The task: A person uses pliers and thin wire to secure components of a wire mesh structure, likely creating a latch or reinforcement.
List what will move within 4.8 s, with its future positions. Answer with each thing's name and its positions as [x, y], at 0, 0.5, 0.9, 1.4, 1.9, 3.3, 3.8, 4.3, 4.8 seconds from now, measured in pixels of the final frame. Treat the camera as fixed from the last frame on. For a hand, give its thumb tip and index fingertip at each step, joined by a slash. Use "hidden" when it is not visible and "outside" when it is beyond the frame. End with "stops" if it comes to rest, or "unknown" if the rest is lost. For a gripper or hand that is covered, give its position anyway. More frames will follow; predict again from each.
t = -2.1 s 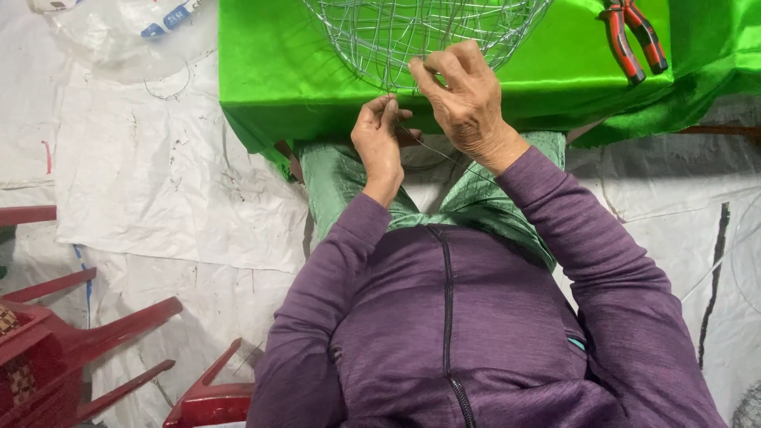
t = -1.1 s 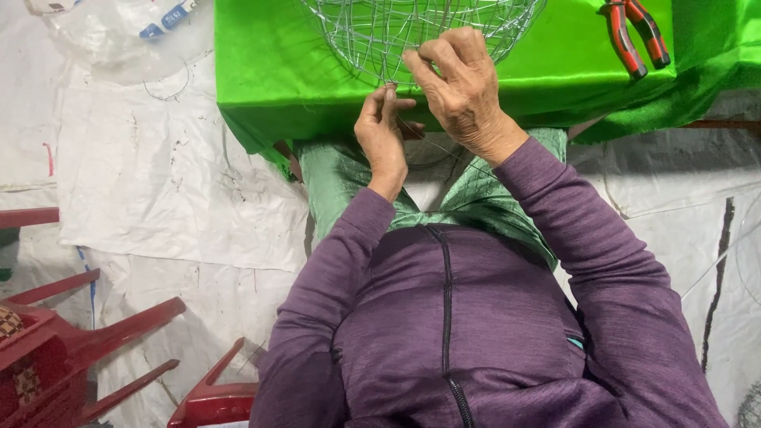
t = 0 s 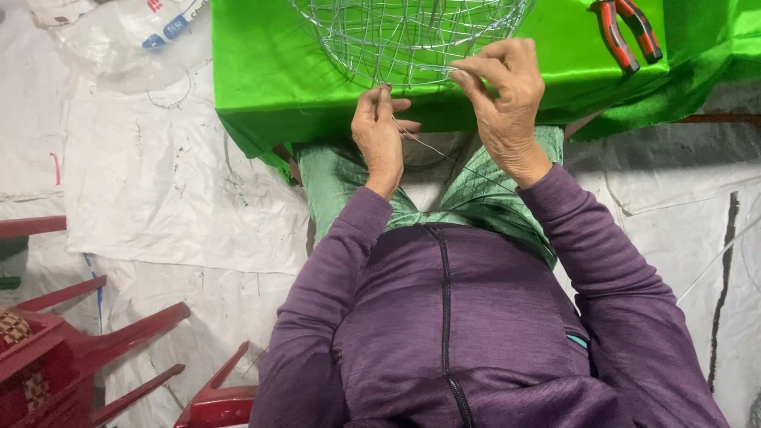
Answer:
long thin wire piece: [430, 146] [436, 143] [437, 143] [436, 144] [428, 158] [436, 194] [429, 183] [423, 173] [417, 187]
left hand: [385, 94]/[387, 87] [387, 94]/[389, 90] [385, 95]/[389, 89] [384, 98]/[387, 90] [384, 109]/[386, 99] [410, 168]/[414, 151] [403, 149]/[415, 143] [397, 147]/[403, 143] [426, 165]/[409, 176]
right hand: [453, 67]/[457, 69] [470, 58]/[481, 47] [469, 58]/[480, 49] [468, 57]/[476, 53] [461, 85]/[468, 74] [430, 131]/[422, 128] [426, 126]/[430, 132] [442, 173]/[439, 154] [420, 193]/[414, 188]

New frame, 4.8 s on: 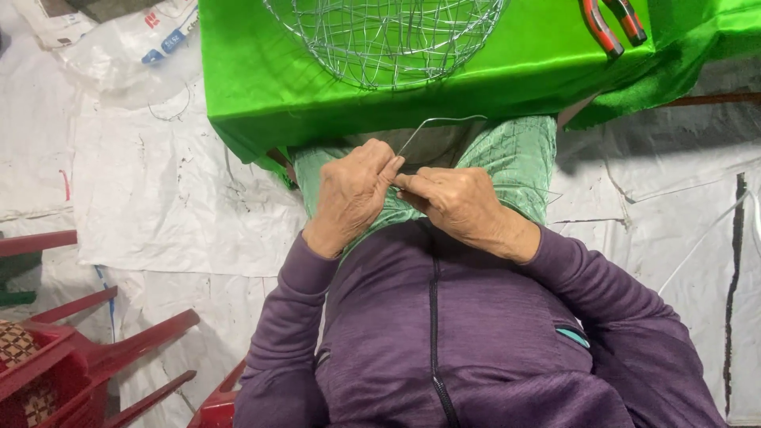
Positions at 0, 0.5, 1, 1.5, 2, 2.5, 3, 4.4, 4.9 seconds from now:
long thin wire piece: [398, 178] [400, 177] [399, 176] [430, 186] [435, 187] [409, 167] [402, 171] [392, 171] [396, 161]
left hand: [404, 156]/[391, 169] [396, 143]/[391, 175] [397, 151]/[396, 170] [412, 166]/[413, 159] [420, 174]/[417, 162] [392, 152]/[390, 144] [387, 149]/[392, 160] [361, 113]/[379, 112] [345, 105]/[361, 104]
right hand: [402, 184]/[397, 180] [419, 174]/[409, 173] [425, 172]/[403, 168] [447, 133]/[473, 52] [448, 123]/[438, 124] [423, 119]/[406, 124] [434, 122]/[432, 99] [414, 174]/[404, 175] [423, 157]/[424, 131]

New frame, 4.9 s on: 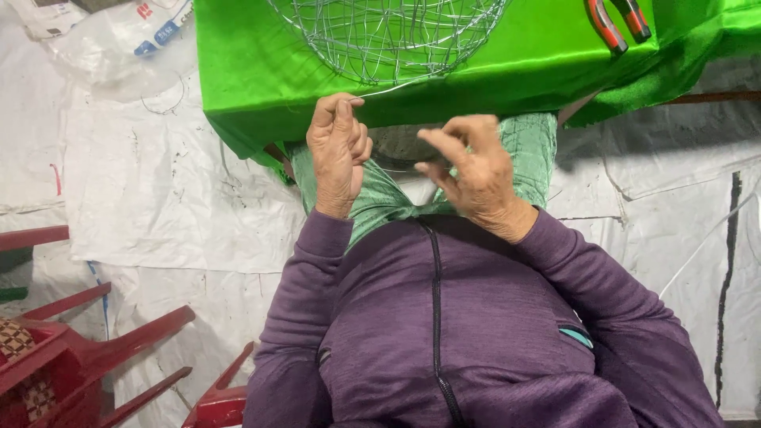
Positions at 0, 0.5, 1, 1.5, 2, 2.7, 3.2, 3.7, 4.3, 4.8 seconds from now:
round wire mesh basket: [388, 31] [388, 31] [388, 31] [390, 13] outside outside outside outside outside outside
long thin wire piece: [395, 159] [399, 160] [413, 155] [424, 140] [443, 89] outside outside outside outside outside
left hand: [342, 103]/[359, 102] [349, 89]/[359, 97] [355, 83]/[362, 89] [369, 51]/[375, 54] outside outside outside outside outside outside
right hand: [422, 156]/[423, 129] [441, 114]/[448, 80] [468, 69]/[473, 33] [504, 31]/[498, 7] [487, 104]/[470, 91] outside outside outside outside outside

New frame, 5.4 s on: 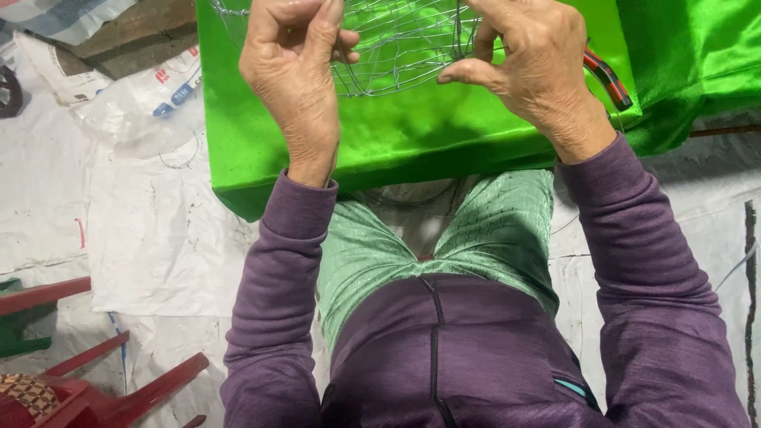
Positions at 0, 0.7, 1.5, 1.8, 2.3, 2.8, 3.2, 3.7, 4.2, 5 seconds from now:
round wire mesh basket: [378, 32] [376, 32] [366, 32] [367, 37] [365, 36] [361, 40] [360, 36] [365, 38] [364, 38] [367, 44]
long thin wire piece: [422, 82] [420, 76] [421, 82] [424, 88] [422, 92] [433, 108] [433, 87] [434, 85] [437, 100] [436, 96]
left hand: [336, 8]/[319, 4] outside [332, 24]/outside [331, 26]/[308, 2] [338, 23]/outside [331, 42]/[310, 23] [324, 36]/[307, 18] [326, 34]/[310, 13] [337, 41]/[317, 19] [335, 38]/[298, 1]
right hand: [436, 65]/outside [439, 61]/[480, 58] [436, 57]/[483, 56] [438, 72]/[483, 73] [434, 89]/[439, 3] [476, 99]/[479, 101] [462, 76]/[470, 77] [464, 72]/[469, 70] [462, 18]/[476, 25] [471, 5]/[475, 11]

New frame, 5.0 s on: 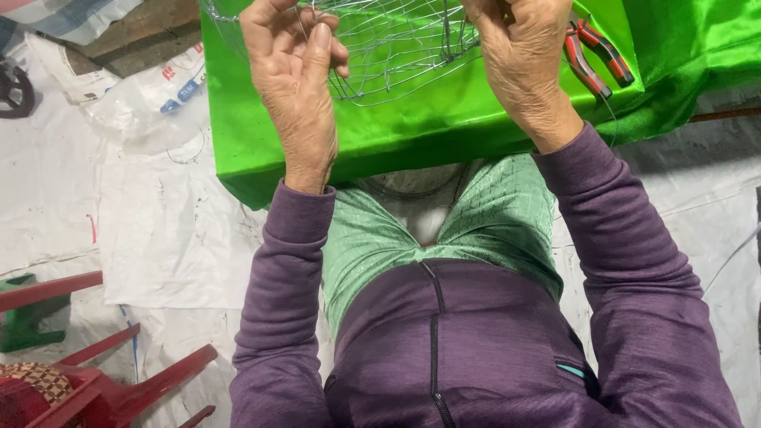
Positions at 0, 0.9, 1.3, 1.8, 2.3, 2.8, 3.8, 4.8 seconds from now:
round wire mesh basket: [363, 36] [356, 45] [348, 60] [351, 66] [352, 72] [354, 75] [354, 95] [354, 95]
long thin wire piece: [430, 83] [424, 97] [421, 121] [426, 134] [424, 145] [424, 171] [428, 199] [414, 200]
left hand: [331, 29]/outside [331, 55]/[295, 21] [334, 92]/[307, 69] [340, 110]/[309, 103] [345, 119]/[325, 108] [345, 147]/[337, 141] [350, 172]/[349, 155] [356, 170]/[353, 147]
right hand: outside/[468, 0] [445, 12]/outside [431, 56]/[429, 51] [429, 81]/[428, 76] [433, 88]/[432, 86] [433, 118]/[431, 119] [455, 138]/[446, 105] [450, 193]/[448, 190]

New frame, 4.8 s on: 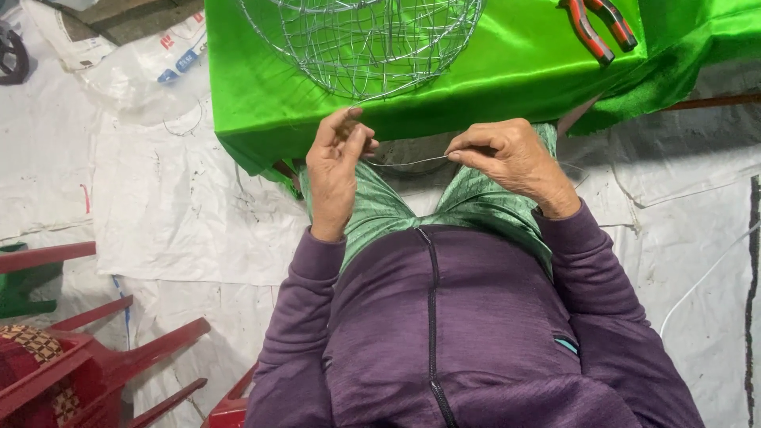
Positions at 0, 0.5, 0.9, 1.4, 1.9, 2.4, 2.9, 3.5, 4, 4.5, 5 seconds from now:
long thin wire piece: [416, 162] [410, 162] [412, 162] [409, 174] [410, 174] [421, 166] [409, 158] [411, 158] [472, 141] [435, 144] [425, 133]
left hand: [359, 128]/[356, 105] [362, 133]/[359, 103] [348, 129]/[349, 103] [373, 133]/[381, 109] [371, 142]/[371, 118] [409, 170]/[399, 133] [390, 158]/[382, 138] [352, 141]/[356, 135] [388, 147]/[378, 144] [351, 144]/[344, 140] [366, 133]/[359, 128]
right hand: [452, 156]/[450, 154] [446, 161]/[445, 159] [451, 164]/[453, 181] [434, 177]/[430, 189] [448, 130]/[465, 90] [408, 92]/[398, 92] [379, 99]/[379, 102] [460, 157]/[456, 143] [634, 112]/[634, 114] [505, 132]/[530, 141] [469, 126]/[470, 125]

